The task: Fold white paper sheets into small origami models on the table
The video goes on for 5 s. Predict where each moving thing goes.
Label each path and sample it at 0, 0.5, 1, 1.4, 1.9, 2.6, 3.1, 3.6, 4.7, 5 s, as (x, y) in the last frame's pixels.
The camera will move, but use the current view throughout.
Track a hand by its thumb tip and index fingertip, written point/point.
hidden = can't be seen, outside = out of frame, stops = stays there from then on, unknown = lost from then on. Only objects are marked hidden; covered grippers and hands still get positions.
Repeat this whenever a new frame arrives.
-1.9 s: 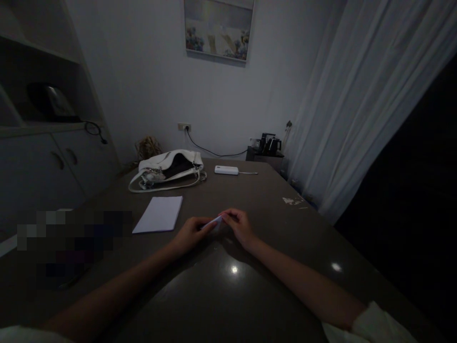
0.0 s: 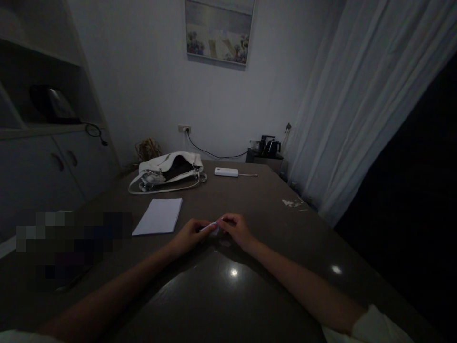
left hand: (217, 226)/(213, 239) (217, 224)/(213, 238) (217, 226)/(210, 241) (215, 222)/(214, 233) (215, 225)/(217, 228) (213, 218)/(214, 229) (214, 222)/(214, 234) (213, 220)/(214, 229) (216, 224)/(213, 235) (216, 226)/(212, 236)

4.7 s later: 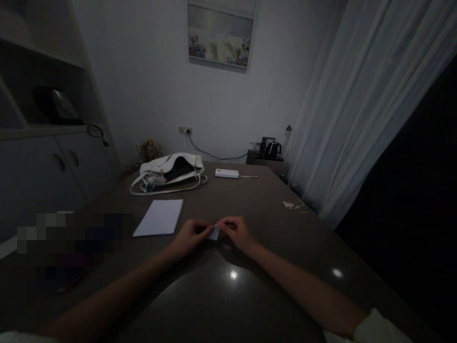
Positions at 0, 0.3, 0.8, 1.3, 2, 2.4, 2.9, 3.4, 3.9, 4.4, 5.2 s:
small folded white paper: (214, 232) (212, 235) (217, 225) (217, 226) (218, 219) (217, 221) (214, 222) (212, 222) (214, 221) (218, 227) (216, 220)
left hand: (216, 226)/(214, 237) (216, 228)/(212, 238) (213, 221)/(215, 231) (214, 221)/(213, 234) (211, 218)/(211, 228) (214, 221)/(214, 228) (213, 222)/(211, 230) (217, 225)/(215, 231) (216, 223)/(213, 231) (219, 225)/(214, 236) (213, 222)/(213, 228)
right hand: (218, 224)/(216, 228) (216, 225)/(215, 227) (224, 216)/(225, 220) (219, 221)/(220, 226) (214, 227)/(213, 227) (214, 230)/(217, 238) (214, 229)/(215, 238) (214, 229)/(215, 238) (215, 228)/(218, 237) (218, 222)/(218, 237) (215, 225)/(214, 234)

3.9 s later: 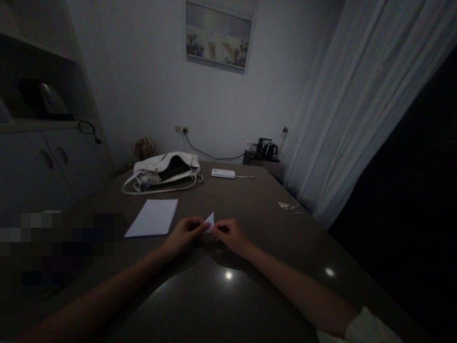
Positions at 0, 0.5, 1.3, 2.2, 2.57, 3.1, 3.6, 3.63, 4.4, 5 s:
left hand: (211, 224)/(208, 232) (214, 226)/(210, 237) (208, 223)/(208, 228) (206, 219)/(206, 230) (208, 219)/(211, 221) (211, 224)/(213, 219) stops
right hand: (210, 228)/(214, 238) (213, 223)/(213, 238) (210, 225)/(210, 235) (216, 218)/(215, 227) (213, 221)/(213, 228) (213, 222)/(210, 216) (214, 221)/(219, 217) (214, 221)/(219, 217) (211, 224)/(216, 223) (212, 224)/(214, 223)

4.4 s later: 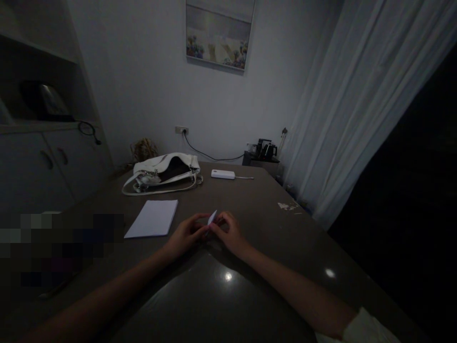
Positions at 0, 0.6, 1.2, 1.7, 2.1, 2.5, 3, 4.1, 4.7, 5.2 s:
small folded white paper: (212, 219) (212, 219) (210, 223) (210, 224) (208, 225) (209, 229) (207, 227) (206, 223) (206, 226) (206, 228)
left hand: (211, 227)/(213, 217) (212, 227)/(214, 218) (210, 225)/(212, 215) (208, 222)/(212, 218) (207, 222)/(212, 221) (210, 224)/(209, 226) (212, 231)/(206, 222) (206, 217)/(203, 223) (207, 220)/(202, 225) (211, 225)/(208, 234)
right hand: (212, 224)/(216, 223) (212, 224)/(214, 223) (212, 224)/(213, 217) (214, 223)/(214, 218) (215, 223)/(213, 222) (214, 225)/(213, 227) (211, 224)/(214, 224) (210, 230)/(212, 238) (208, 232)/(211, 242) (208, 234)/(209, 243)

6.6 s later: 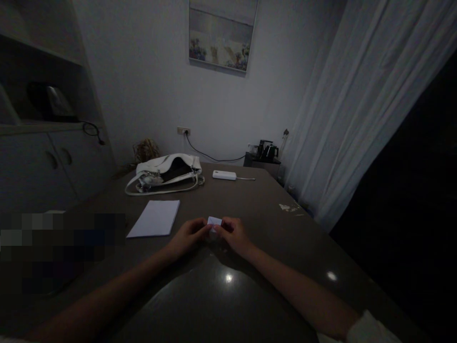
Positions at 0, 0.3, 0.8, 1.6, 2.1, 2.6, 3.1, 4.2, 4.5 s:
small folded white paper: (214, 223) (213, 224) (213, 224) (207, 238) (205, 239) (211, 223) (215, 234) (211, 231) (210, 227)
left hand: (214, 226)/(210, 233) (213, 228)/(208, 235) (211, 225)/(208, 235) (214, 228)/(207, 242) (213, 228)/(209, 245) (213, 225)/(207, 240) (217, 233)/(211, 247) (208, 222)/(206, 224) (205, 218)/(202, 221)
right hand: (214, 226)/(222, 234) (212, 224)/(217, 231) (210, 230)/(219, 245) (207, 239)/(218, 256) (207, 238)/(215, 254) (213, 226)/(217, 243) (212, 226)/(214, 230) (216, 222)/(217, 223) (217, 219)/(219, 221)

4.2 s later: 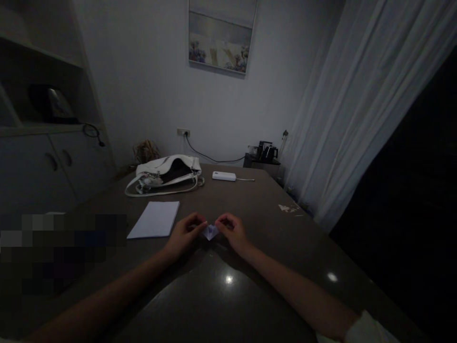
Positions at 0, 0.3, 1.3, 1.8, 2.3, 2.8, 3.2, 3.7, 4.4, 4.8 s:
left hand: (208, 223)/(206, 225) (205, 219)/(202, 222) (202, 216)/(204, 218) (201, 213)/(198, 219) (209, 229)/(195, 222) (208, 230)/(197, 225) (211, 229)/(207, 226) (212, 231)/(208, 226) (211, 230)/(207, 229) (210, 225)/(209, 228)
right hand: (216, 222)/(217, 224) (217, 220)/(219, 222) (208, 233)/(210, 229) (214, 225)/(216, 227) (215, 226)/(217, 227) (210, 230)/(210, 229) (212, 228)/(213, 229) (213, 227)/(214, 229) (211, 228)/(215, 235) (214, 225)/(215, 230)

